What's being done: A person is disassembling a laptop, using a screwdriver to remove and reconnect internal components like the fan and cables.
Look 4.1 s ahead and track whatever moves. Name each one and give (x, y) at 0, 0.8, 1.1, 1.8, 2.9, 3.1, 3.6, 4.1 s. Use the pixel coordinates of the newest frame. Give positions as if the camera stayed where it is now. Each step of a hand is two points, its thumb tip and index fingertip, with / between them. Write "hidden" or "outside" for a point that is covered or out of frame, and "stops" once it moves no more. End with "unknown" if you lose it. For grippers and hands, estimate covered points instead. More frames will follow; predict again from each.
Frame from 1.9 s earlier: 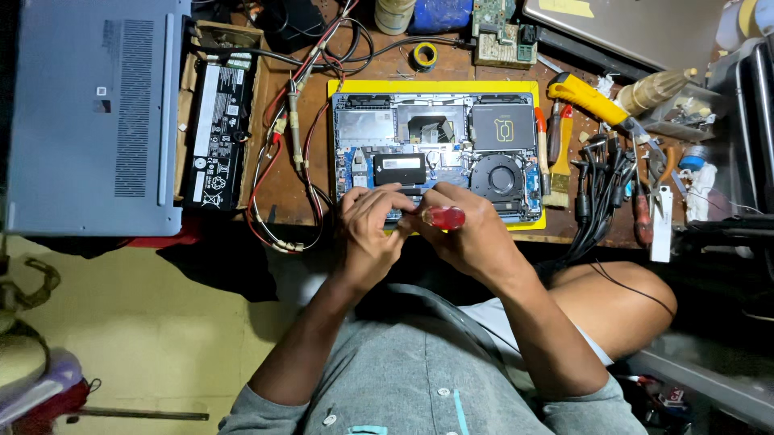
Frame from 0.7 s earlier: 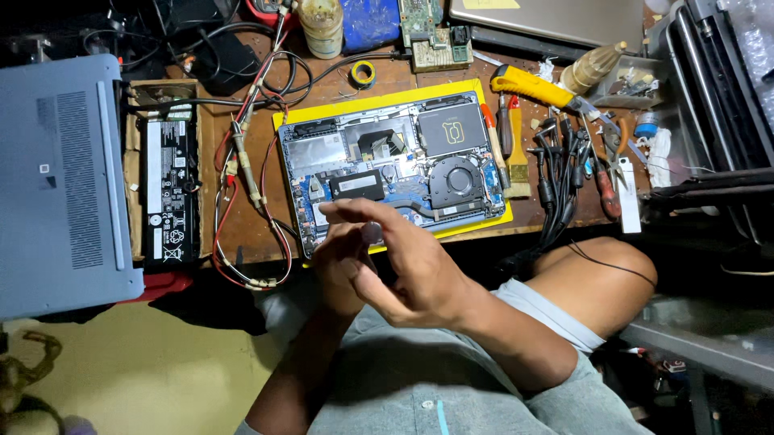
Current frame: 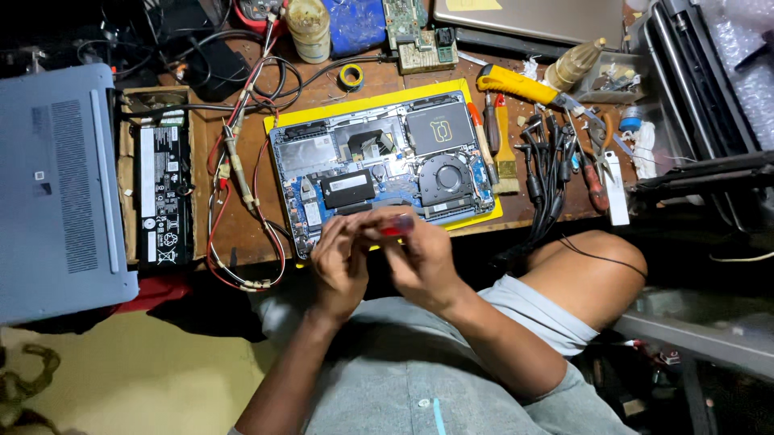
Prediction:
red-handled screwdriver: (385, 228) (631, 182) (607, 175) (580, 195) (578, 166) (509, 155) (463, 160) (437, 158)
left hand: (371, 234)/(371, 227) (458, 202)/(458, 169) (484, 216)/(479, 180) (469, 195)/(477, 188) (402, 164)/(404, 149) (378, 175)/(376, 161) (381, 180)/(392, 174) (418, 178)/(425, 184)
right hand: (374, 229)/(365, 222) (623, 177)/(620, 166) (595, 175)/(590, 164) (527, 185)/(552, 185) (515, 152)/(522, 158) (460, 166)/(475, 164) (436, 172)/(450, 167) (419, 180)/(428, 170)

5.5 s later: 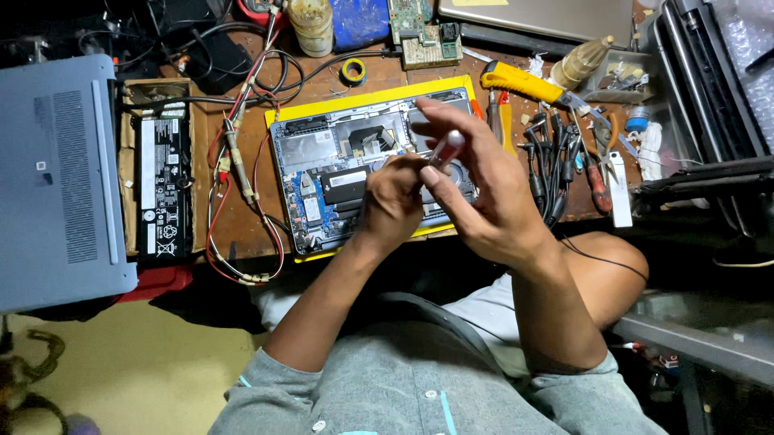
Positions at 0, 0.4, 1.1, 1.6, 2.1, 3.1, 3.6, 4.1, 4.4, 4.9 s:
red-handled screwdriver: (440, 155) (438, 153) (475, 155) (539, 181) (553, 194) (569, 207) (581, 154) (543, 122) (512, 115) (504, 97)
left hand: (425, 170)/(442, 180) (429, 172)/(433, 185) (451, 189)/(450, 162) (439, 213)/(440, 189) (445, 207)/(451, 199) (426, 187)/(434, 190) (463, 204)/(459, 174) (459, 205)/(450, 173) (465, 177)/(459, 155) (476, 138)/(472, 149)
right hand: (426, 171)/(424, 113) (430, 157)/(452, 146) (461, 156)/(479, 140) (485, 192)/(490, 186) (483, 195)/(491, 193) (505, 194)/(513, 197) (517, 149)/(520, 152) (484, 135)/(487, 138) (463, 128)/(487, 141) (471, 116)/(488, 84)

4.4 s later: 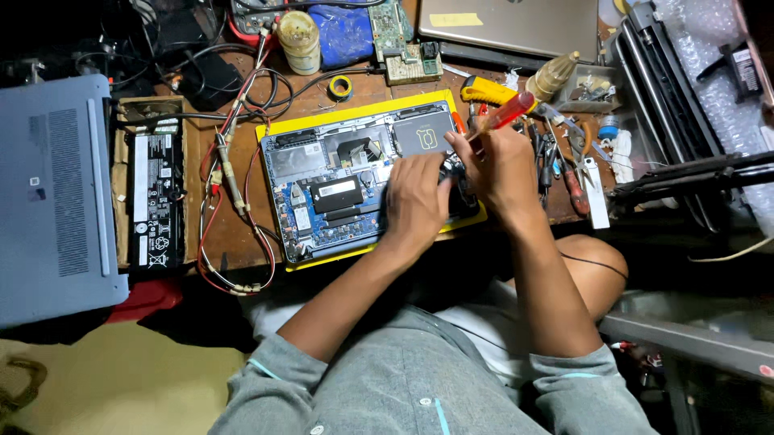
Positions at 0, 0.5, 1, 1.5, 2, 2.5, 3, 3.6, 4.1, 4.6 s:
red-handled screwdriver: (491, 122) (483, 105) (483, 104) (486, 99) (491, 93) (479, 98) (483, 96) (478, 96) (494, 102) (492, 94)
left hand: (451, 183)/(444, 161) (460, 146)/(456, 157) (466, 126)/(464, 138) (474, 128)/(471, 131) (443, 143)/(447, 146) (442, 145)/(443, 157) (449, 128)/(451, 147) (441, 149)/(448, 154) (460, 133)/(476, 132) (470, 134)/(473, 125)
right hand: (446, 136)/(469, 147) (453, 122)/(467, 93) (454, 101)/(500, 104) (461, 92)/(507, 97) (473, 89)/(490, 77) (490, 109)/(468, 74) (454, 88)/(463, 68) (440, 93)/(474, 87) (461, 85)/(517, 103) (468, 93)/(507, 98)

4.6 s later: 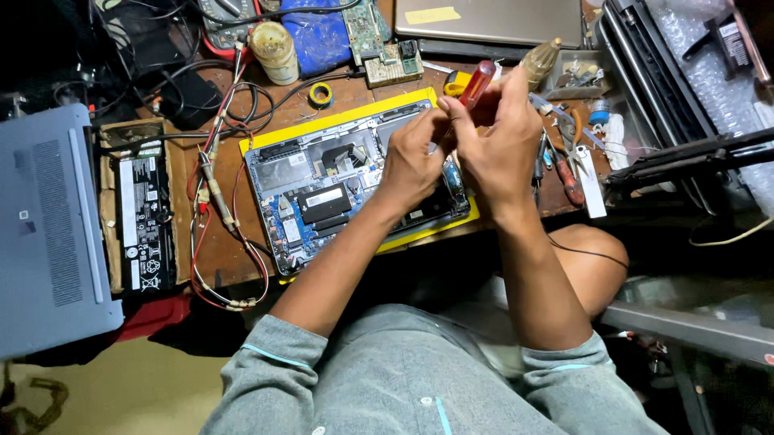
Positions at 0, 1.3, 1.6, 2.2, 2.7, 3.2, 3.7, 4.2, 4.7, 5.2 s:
red-handled screwdriver: (469, 94) (558, 163) (555, 169) (555, 176) (564, 177) (574, 173) (518, 156) (486, 163) (484, 148) (484, 146)
left hand: (453, 135)/(455, 126) (454, 192)/(446, 169) (449, 193)/(454, 183) (419, 175)/(419, 177) (428, 190)/(432, 197) (437, 197)/(436, 190) (428, 202)/(426, 181) (450, 198)/(454, 175) (442, 187)/(466, 183) (467, 166)/(472, 181)
right hand: (443, 97)/(483, 98) (489, 172)/(496, 172) (485, 175)/(495, 176) (489, 176)/(497, 178) (498, 176)/(509, 178) (491, 173)/(493, 179) (466, 171)/(471, 173) (451, 179)/(465, 184) (468, 169)/(479, 104) (454, 147)/(472, 111)

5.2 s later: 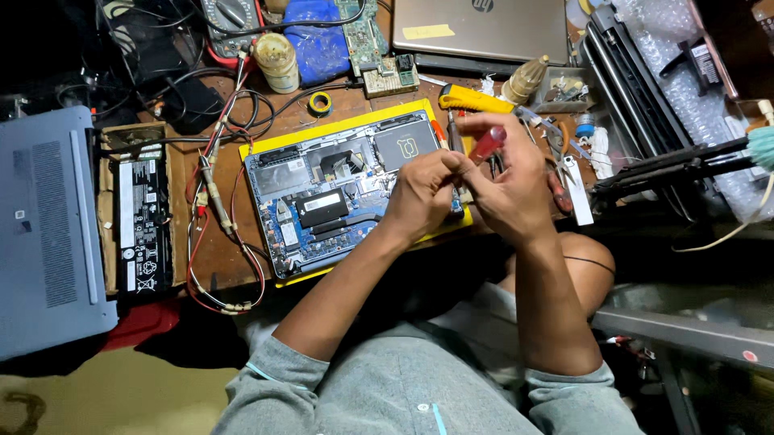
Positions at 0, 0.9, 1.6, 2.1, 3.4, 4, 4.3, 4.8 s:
left hand: (461, 173)/(466, 187) (447, 174)/(457, 189) (450, 190)/(460, 198) (454, 176)/(469, 186) (462, 180)/(459, 189) (465, 180)/(455, 193) (451, 184)/(459, 198) (457, 174)/(465, 194)
right hand: (450, 153)/(466, 119) (462, 151)/(461, 124) (455, 153)/(443, 142) (513, 149)/(481, 170) (487, 132)/(466, 140) (489, 142)/(470, 152) (457, 162)/(453, 128) (460, 159)/(476, 151)

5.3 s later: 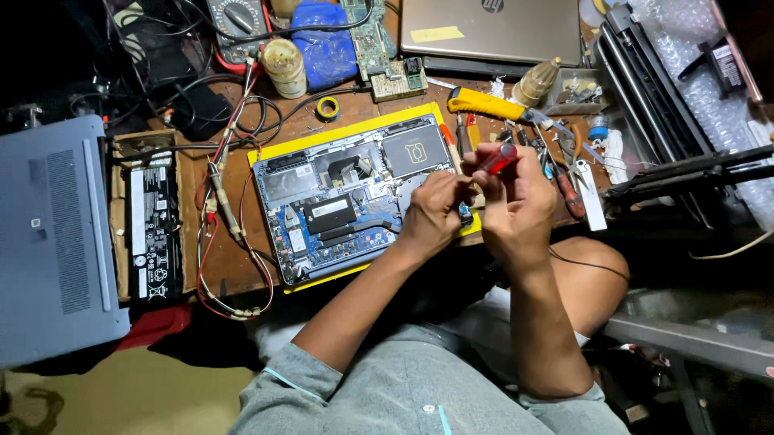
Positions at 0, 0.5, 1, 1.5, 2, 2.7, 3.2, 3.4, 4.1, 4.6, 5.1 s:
red-handled screwdriver: (491, 166) (494, 165) (488, 163) (494, 164) (482, 158) (557, 170) (507, 193) (499, 193) (500, 203) stops
left hand: (455, 190)/(474, 201) (451, 196)/(471, 208) (448, 194)/(465, 204) (456, 193)/(481, 195) (458, 186)/(467, 204) (441, 223)/(449, 206) (416, 216)/(422, 207) (415, 218)/(419, 205) (417, 217)/(418, 204) (422, 222)/(419, 208) (425, 223)/(425, 211)
right hand: (476, 169)/(482, 151) (477, 160)/(503, 158) (465, 164)/(486, 148) (476, 164)/(479, 141) (470, 168)/(484, 155) (534, 177)/(526, 173) (462, 200)/(464, 195) (457, 200)/(458, 198) (456, 205)/(458, 203) stops

